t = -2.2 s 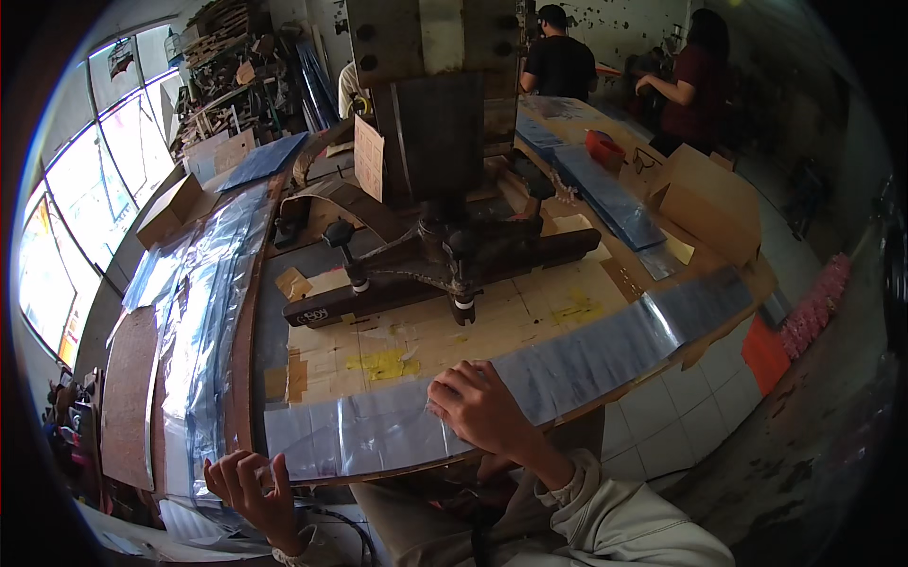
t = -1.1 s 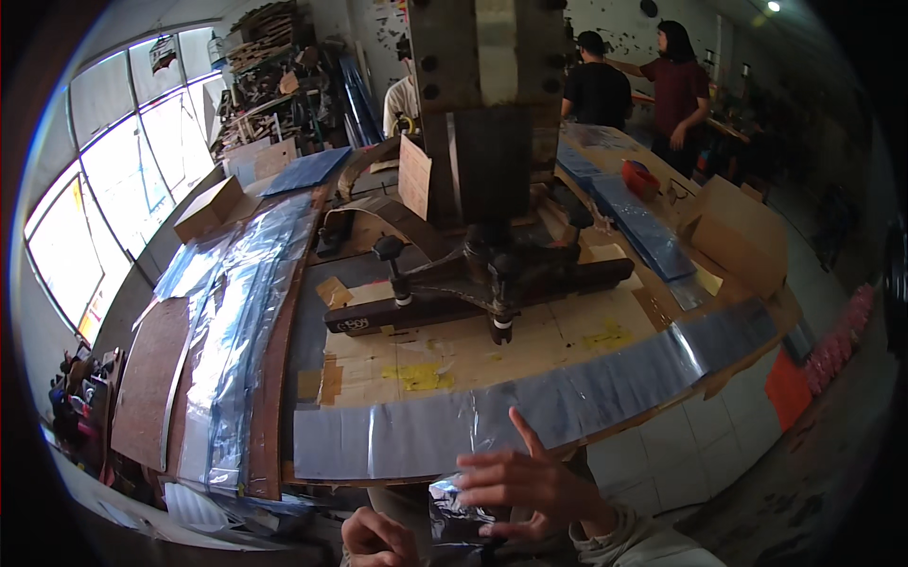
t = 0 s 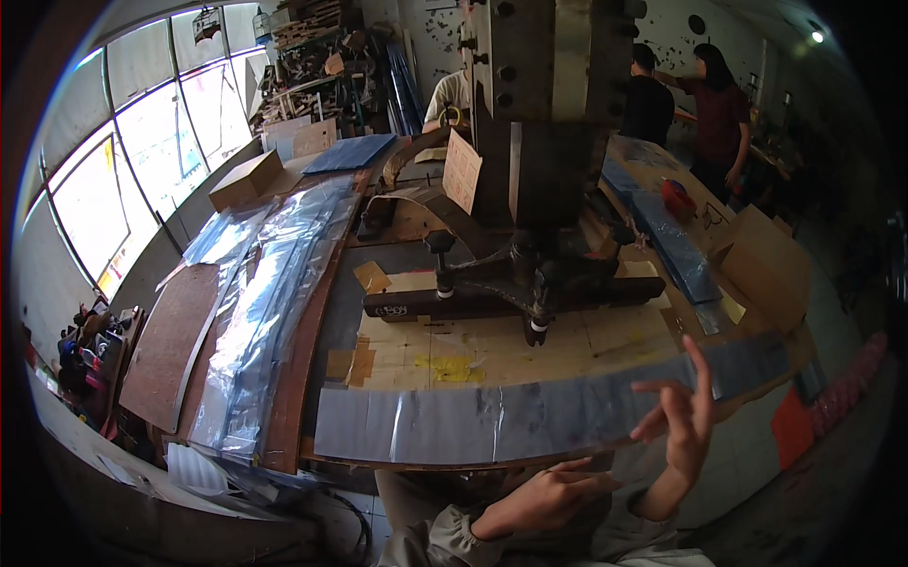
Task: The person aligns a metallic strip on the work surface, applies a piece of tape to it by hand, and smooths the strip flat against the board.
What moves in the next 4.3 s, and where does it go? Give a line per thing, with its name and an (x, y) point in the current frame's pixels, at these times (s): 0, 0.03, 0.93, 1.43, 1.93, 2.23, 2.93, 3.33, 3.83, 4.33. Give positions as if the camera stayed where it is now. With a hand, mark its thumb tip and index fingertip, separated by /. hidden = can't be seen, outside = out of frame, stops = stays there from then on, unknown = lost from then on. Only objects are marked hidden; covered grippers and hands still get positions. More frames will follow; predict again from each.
clear plastic film piece: (629, 461) (625, 458) (543, 470) (541, 446) (556, 459) (539, 426) (536, 416) (537, 417) (537, 408) (540, 400)
left hand: (586, 501)/(620, 473) (585, 505)/(619, 477) (529, 481)/(524, 442) (528, 440)/(528, 417) (551, 455)/(553, 429) (531, 434)/(528, 411) (528, 420)/(519, 390) (525, 418)/(522, 387) (522, 407)/(517, 377) (523, 399)/(516, 365)
right hand: (675, 391)/(685, 348) (658, 383)/(669, 339) (562, 425)/(566, 399) (560, 408)/(568, 397) (583, 418)/(585, 412) (563, 394)/(562, 387) (557, 372)/(556, 365) (556, 371)/(555, 367) (552, 361)/(551, 356) (558, 355)/(552, 339)

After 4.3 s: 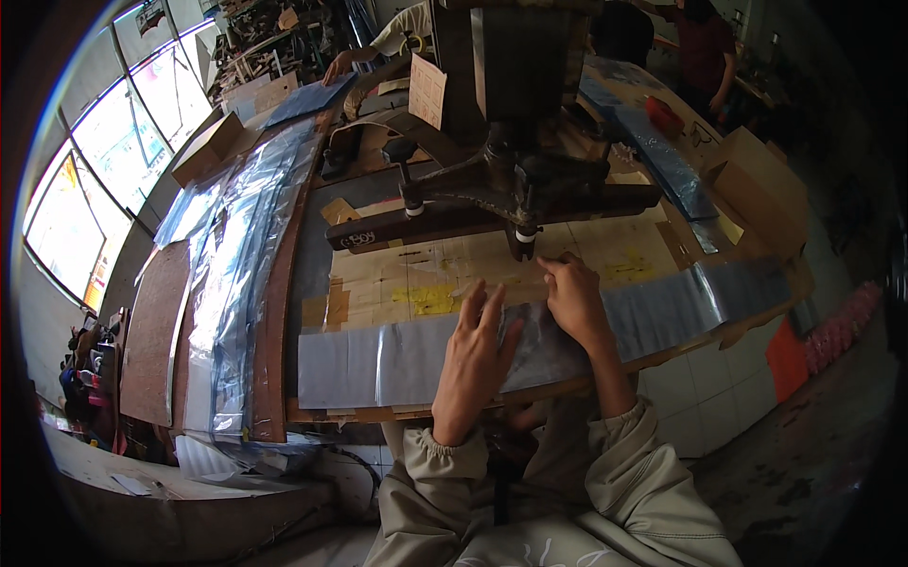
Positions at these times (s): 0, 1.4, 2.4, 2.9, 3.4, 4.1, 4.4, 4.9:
clear plastic film piece: (533, 326) (529, 338) (528, 337) (530, 337) (532, 339) (525, 361) (527, 369) (514, 373)
left hand: (515, 327)/(503, 288) (528, 386)/(500, 324) (528, 389)/(485, 319) (530, 397)/(498, 319) (530, 398)/(500, 321) (532, 400)/(504, 327) (527, 401)/(508, 356) (492, 406)/(479, 377)
right hand: (549, 275)/(541, 258) (544, 270)/(536, 258) (547, 266)/(541, 254) (546, 266)/(540, 255) (546, 268)/(540, 258) (558, 372)/(559, 347) stops

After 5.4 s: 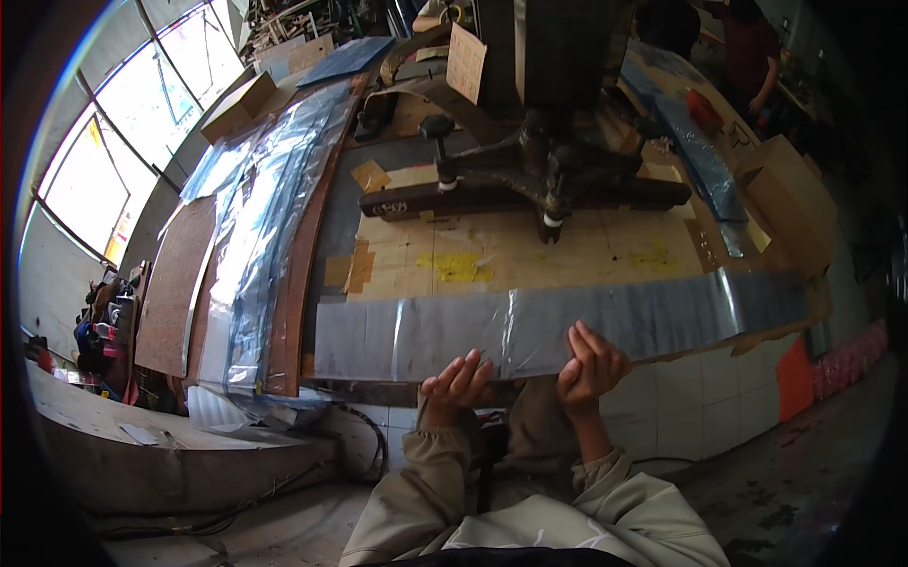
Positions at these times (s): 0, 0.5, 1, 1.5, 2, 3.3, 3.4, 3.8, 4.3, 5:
left hand: (492, 386)/(485, 363) (493, 385)/(478, 373) (497, 378)/(484, 364) (497, 378)/(484, 365) (507, 382)/(487, 372) (512, 387)/(489, 370) (510, 386)/(489, 371) (511, 385)/(489, 371) (511, 385)/(491, 372) (504, 380)/(490, 365)

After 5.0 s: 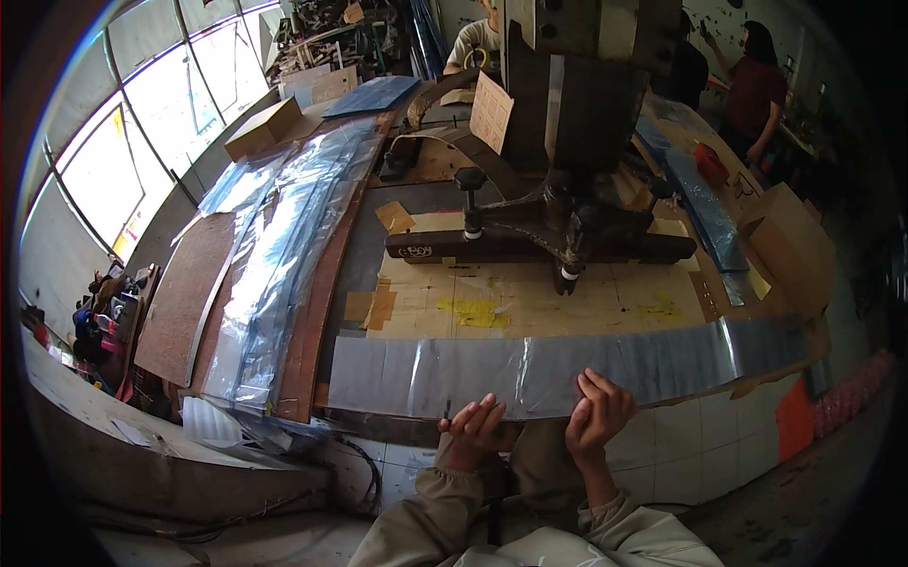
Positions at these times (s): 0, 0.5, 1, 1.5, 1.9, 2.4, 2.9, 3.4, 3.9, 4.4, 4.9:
clear plastic film piece: (541, 394) (546, 389) (550, 385) (558, 388) (562, 433) (581, 445) (563, 449) (574, 392) (576, 387) (577, 392) (581, 405)
left hand: (513, 421)/(502, 405) (517, 421)/(503, 402) (521, 423)/(505, 403) (520, 427)/(506, 403) (511, 447)/(502, 405) (562, 423)/(567, 355) (543, 457)/(543, 405) (542, 342)/(545, 311) (531, 328)/(537, 329) (539, 350)/(523, 308) (539, 368)/(540, 347)
right hand: (585, 399)/(583, 383) (585, 370)/(593, 355) (591, 354)/(590, 341) (612, 358)/(607, 347) (626, 415)/(632, 412) (625, 478)/(619, 465) (594, 414)/(597, 382) (616, 332)/(622, 294) (617, 333)/(611, 338) (617, 354)/(619, 344) (636, 364)/(633, 368)

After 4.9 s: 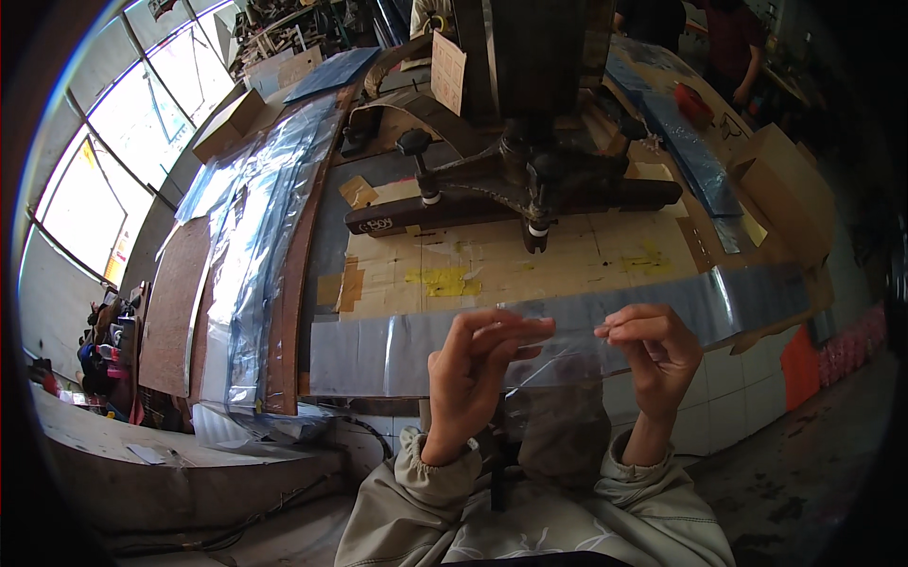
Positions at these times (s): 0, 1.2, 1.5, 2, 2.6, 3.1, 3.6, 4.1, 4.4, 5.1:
clear plastic film piece: (558, 376) (564, 371) (564, 364) (543, 302) (537, 290) (531, 291) stops
left hand: (509, 338)/(507, 314) (548, 400)/(530, 386) (525, 348)/(519, 341) (504, 276)/(493, 266) (513, 292)/(514, 266) (522, 288)/(508, 251) (519, 284)/(505, 251) (519, 291)/(507, 251) (518, 288)/(503, 249) (512, 289)/(503, 252)
right hand: (618, 327)/(614, 333) (596, 381)/(608, 373) (603, 325)/(601, 324) (566, 266)/(565, 255) (562, 243)/(565, 238) (552, 265)/(555, 242) (558, 262)/(555, 238) (548, 289)/(565, 239) (549, 282)/(564, 237) (552, 280)/(556, 251)

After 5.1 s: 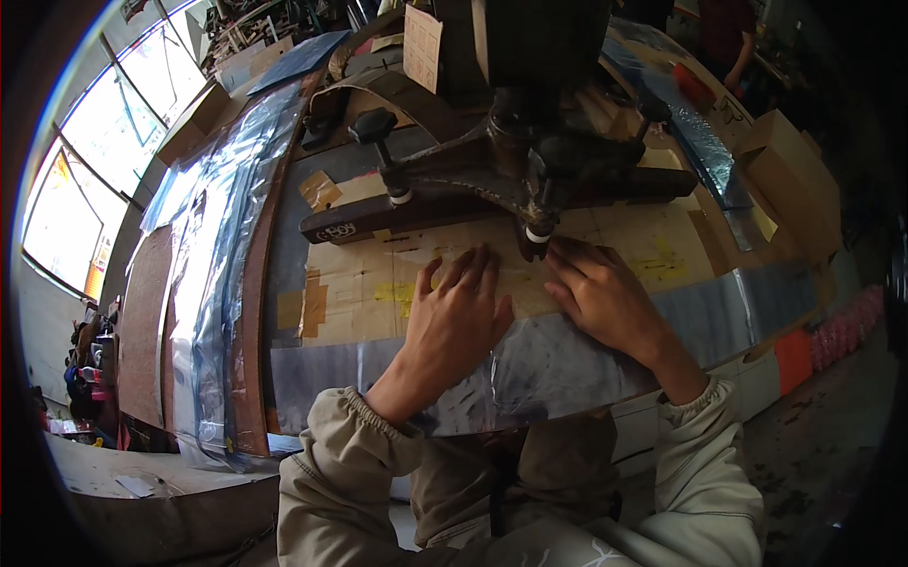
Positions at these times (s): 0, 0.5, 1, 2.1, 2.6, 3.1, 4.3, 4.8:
left hand: (503, 301)/(491, 257) (500, 298)/(489, 252) (495, 294)/(485, 248) (490, 295)/(486, 245) stops
right hand: (549, 288)/(553, 252) (552, 281)/(551, 246) (548, 277)/(548, 243) (553, 276)/(549, 238) (552, 278)/(549, 237) (553, 278)/(550, 237) (552, 281)/(553, 241) (554, 279)/(551, 233)

